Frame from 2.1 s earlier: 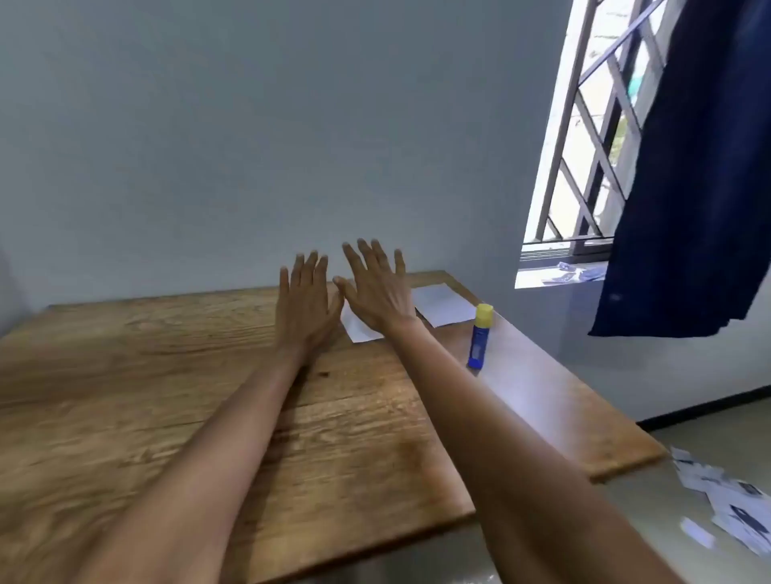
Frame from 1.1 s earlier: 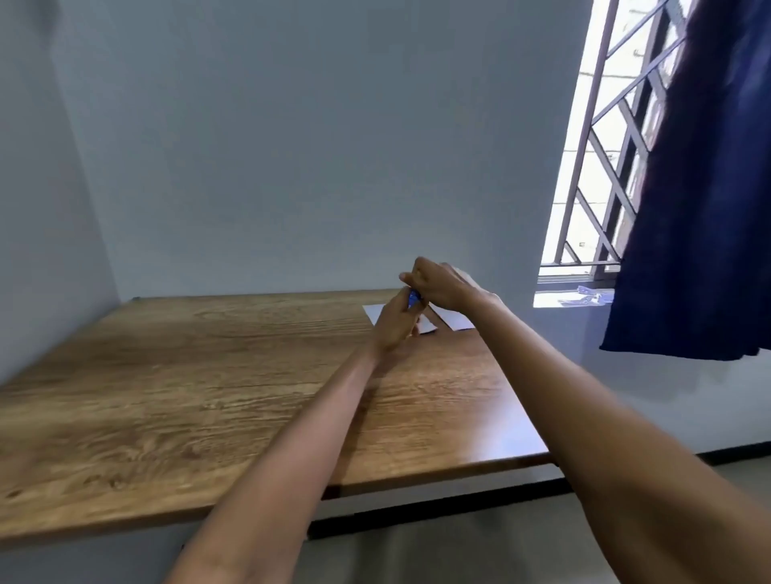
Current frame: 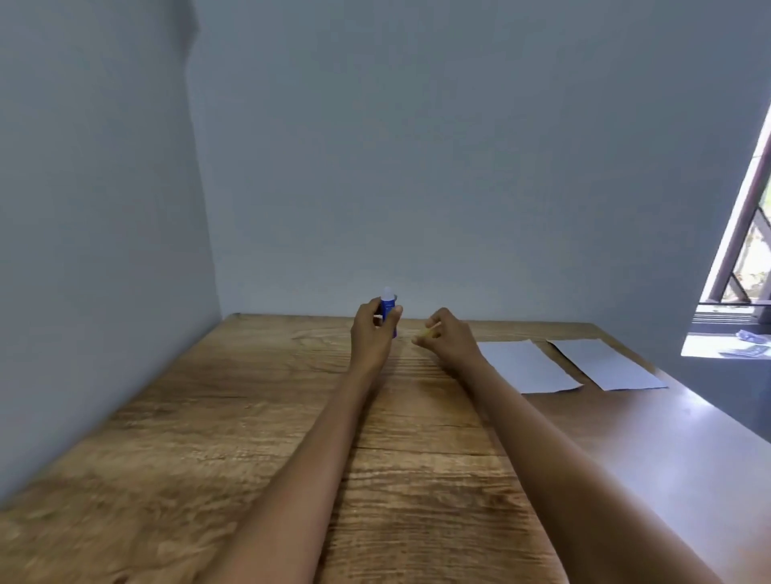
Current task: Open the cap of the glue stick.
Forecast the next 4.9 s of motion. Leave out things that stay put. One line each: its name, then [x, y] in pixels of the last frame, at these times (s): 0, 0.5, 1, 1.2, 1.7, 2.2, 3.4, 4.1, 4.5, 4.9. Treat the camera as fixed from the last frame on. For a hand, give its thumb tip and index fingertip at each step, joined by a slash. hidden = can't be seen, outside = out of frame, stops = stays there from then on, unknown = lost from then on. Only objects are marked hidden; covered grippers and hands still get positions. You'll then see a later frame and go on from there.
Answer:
blue glue stick: [388, 312] [400, 311] [391, 298] [398, 299] [408, 298] [408, 302] [408, 306] [412, 307] [419, 306] [413, 302]
left hand: [397, 304]/[397, 297] [406, 307]/[402, 297] [403, 294]/[402, 296] [409, 291]/[407, 291] [416, 295]/[417, 286] [416, 298]/[415, 289] [415, 301]/[414, 290] [417, 302]/[419, 291] stops
right hand: [412, 340]/[426, 330] [410, 322]/[429, 307] [402, 311]/[384, 311] [412, 306]/[390, 311] [420, 306]/[406, 331] [423, 306]/[397, 329] [422, 308]/[391, 326] [425, 307]/[411, 341] [429, 304]/[414, 340] [424, 305]/[406, 337]

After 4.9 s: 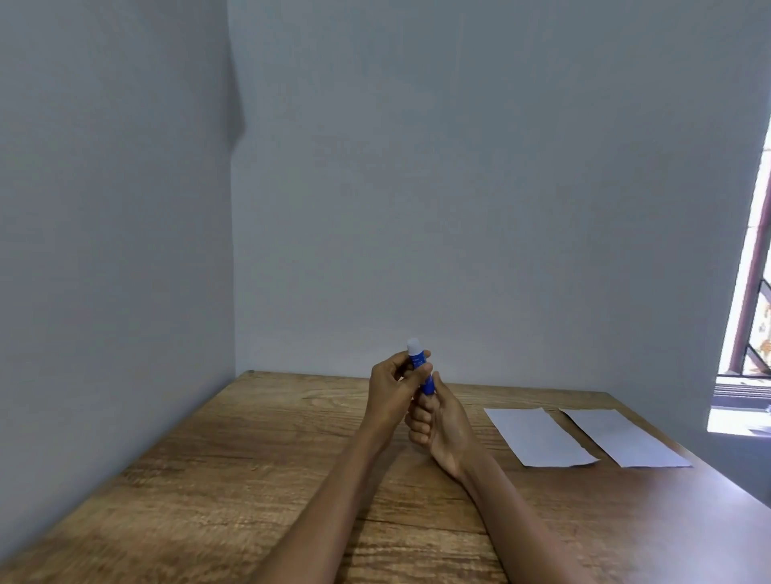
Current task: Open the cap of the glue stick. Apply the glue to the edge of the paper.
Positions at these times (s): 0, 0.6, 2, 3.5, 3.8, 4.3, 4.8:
blue glue stick: [422, 366] [407, 367] [393, 407] stops
white paper sheet: [538, 437] [538, 437] [538, 437] [514, 441] [398, 474] [393, 488] [383, 491]
left hand: [428, 363]/[429, 351] [415, 361]/[415, 350] [406, 413]/[357, 378] [415, 435]/[426, 420] [316, 453]/[323, 439] [312, 473]/[319, 478] [290, 471]/[312, 475]
right hand: [433, 369]/[415, 401] [422, 372]/[394, 382] [393, 438]/[418, 402] [578, 475]/[578, 463] [463, 488]/[459, 493] [414, 439]/[423, 422] [383, 401]/[390, 409]

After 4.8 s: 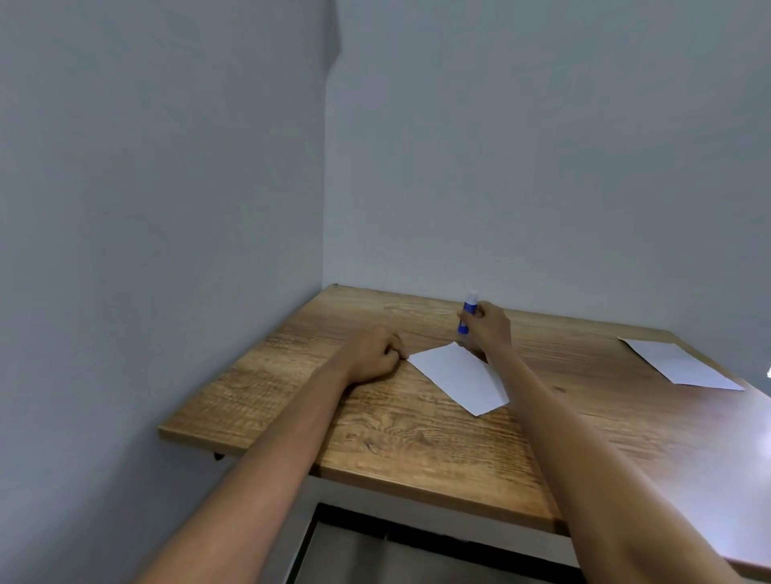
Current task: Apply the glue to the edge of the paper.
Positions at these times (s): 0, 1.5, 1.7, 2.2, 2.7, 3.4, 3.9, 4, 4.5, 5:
blue glue stick: [467, 314] [416, 330] [427, 328] [442, 326] [468, 318] [445, 304] [432, 317] [429, 318] [453, 322] [499, 327]
left hand: [389, 351]/[404, 358] [390, 355]/[404, 356] [388, 355]/[404, 356] [385, 352]/[406, 353] [397, 355]/[406, 364] [416, 356]/[418, 343] [425, 356]/[422, 343] [425, 355]/[421, 343] [425, 356]/[418, 346] [427, 358]/[418, 350]
right hand: [462, 311]/[467, 317] [406, 319]/[419, 334] [418, 315]/[432, 331] [435, 312]/[446, 328] [466, 303]/[468, 316] [443, 290]/[443, 303] [422, 302]/[434, 311] [420, 304]/[431, 309] [443, 307]/[453, 311] [495, 310]/[501, 315]

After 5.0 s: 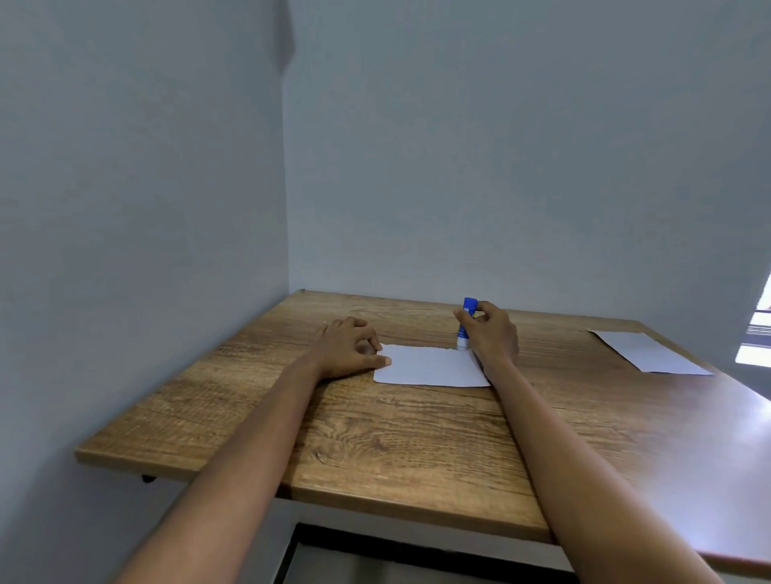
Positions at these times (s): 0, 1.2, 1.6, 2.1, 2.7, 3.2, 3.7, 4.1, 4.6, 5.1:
blue glue stick: [466, 323] [474, 320] [475, 325] [489, 336] [504, 338] [500, 327] [494, 323] [491, 325] [491, 330] [492, 348]
white paper sheet: [431, 366] [461, 365] [461, 364] [457, 359] [450, 371] [443, 384] [457, 380] stops
left hand: [391, 359]/[382, 351] [470, 366]/[460, 348] [470, 365]/[459, 346] [466, 363]/[454, 345] [467, 357]/[440, 345] [466, 380]/[455, 354] [478, 365]/[460, 344] [477, 359]/[464, 343] [473, 358]/[462, 345] [463, 353]/[461, 345]
right hand: [460, 305]/[468, 310] [462, 306]/[472, 315] [462, 310]/[469, 310] [475, 319]/[483, 332] [491, 321]/[503, 340] [492, 308]/[506, 331] [482, 305]/[494, 325] [478, 309]/[489, 322] [476, 317]/[490, 333] [475, 332]/[498, 355]

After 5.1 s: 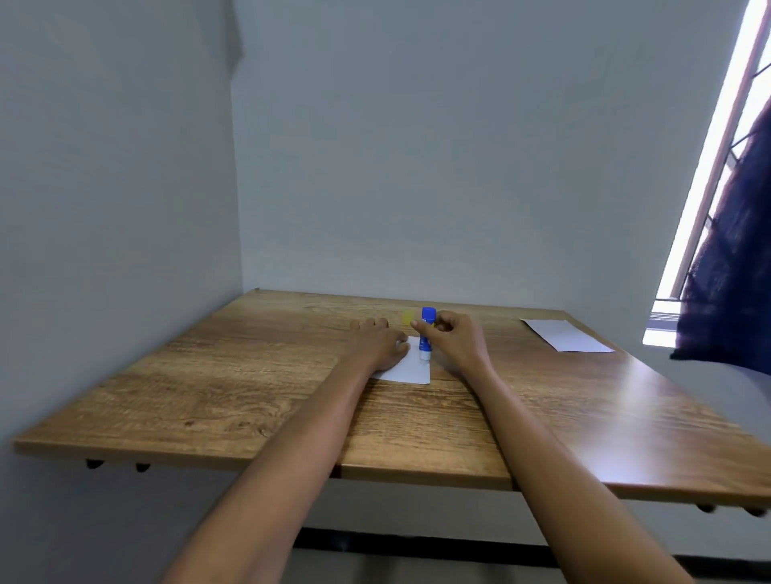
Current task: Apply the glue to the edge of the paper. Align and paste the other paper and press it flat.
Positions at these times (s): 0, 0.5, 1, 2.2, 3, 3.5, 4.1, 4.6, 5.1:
blue glue stick: [426, 334] [427, 346] [444, 332] [449, 304] stops
white paper sheet: [566, 336] [566, 336] [566, 336] [566, 336] [566, 336] [566, 336] [556, 327] [523, 273] [415, 307]
left hand: [404, 341]/[404, 335] [402, 340]/[403, 334] [403, 340]/[405, 336] [444, 290]/[458, 307] [444, 277]/[450, 275] [543, 307]/[554, 317] [560, 334]/[549, 326] [520, 309]/[520, 296] [375, 251]/[381, 264]
right hand: [412, 320]/[432, 339] [411, 331]/[424, 349] [438, 311]/[446, 338] [444, 311]/[447, 306] [487, 323]/[493, 301] [592, 338]/[624, 341] [592, 347]/[588, 341] [534, 309]/[535, 322] [458, 294]/[450, 303]

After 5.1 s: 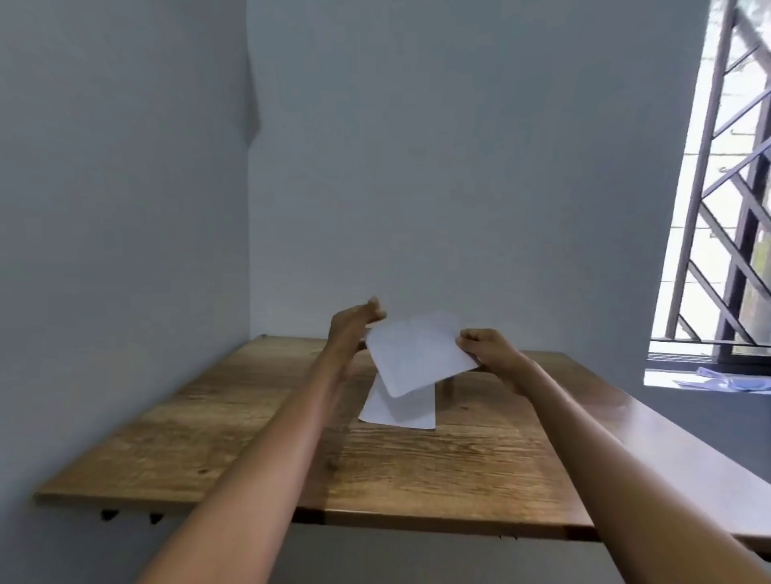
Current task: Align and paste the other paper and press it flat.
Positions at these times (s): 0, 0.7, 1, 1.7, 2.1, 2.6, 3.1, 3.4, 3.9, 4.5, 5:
white paper sheet: [400, 407] [400, 407] [395, 404] [378, 380] [378, 382] [382, 375] [378, 394] [401, 408] [404, 410] [404, 409] [414, 412]
white paper sheet: [418, 352] [417, 356] [437, 369] [419, 368] [415, 374] [424, 356] [405, 367] [402, 370] [403, 371] [402, 371] [408, 375]
left hand: [380, 299]/[385, 310] [379, 330]/[384, 347] [384, 374]/[378, 382] [366, 338]/[368, 343] [369, 335]/[368, 336] [365, 342]/[365, 343] [369, 343]/[372, 345] [368, 341]/[370, 342] [368, 341]/[371, 344] [364, 341]/[368, 344] [372, 338]/[372, 340]
right hand: [458, 338]/[451, 347] [441, 347]/[437, 358] [452, 355]/[441, 362] [432, 344]/[427, 355] [422, 351]/[422, 358] [443, 332]/[438, 337] [424, 340]/[422, 348] [422, 341]/[421, 348] [418, 344]/[419, 350] [423, 349]/[421, 353] [428, 351]/[423, 360]

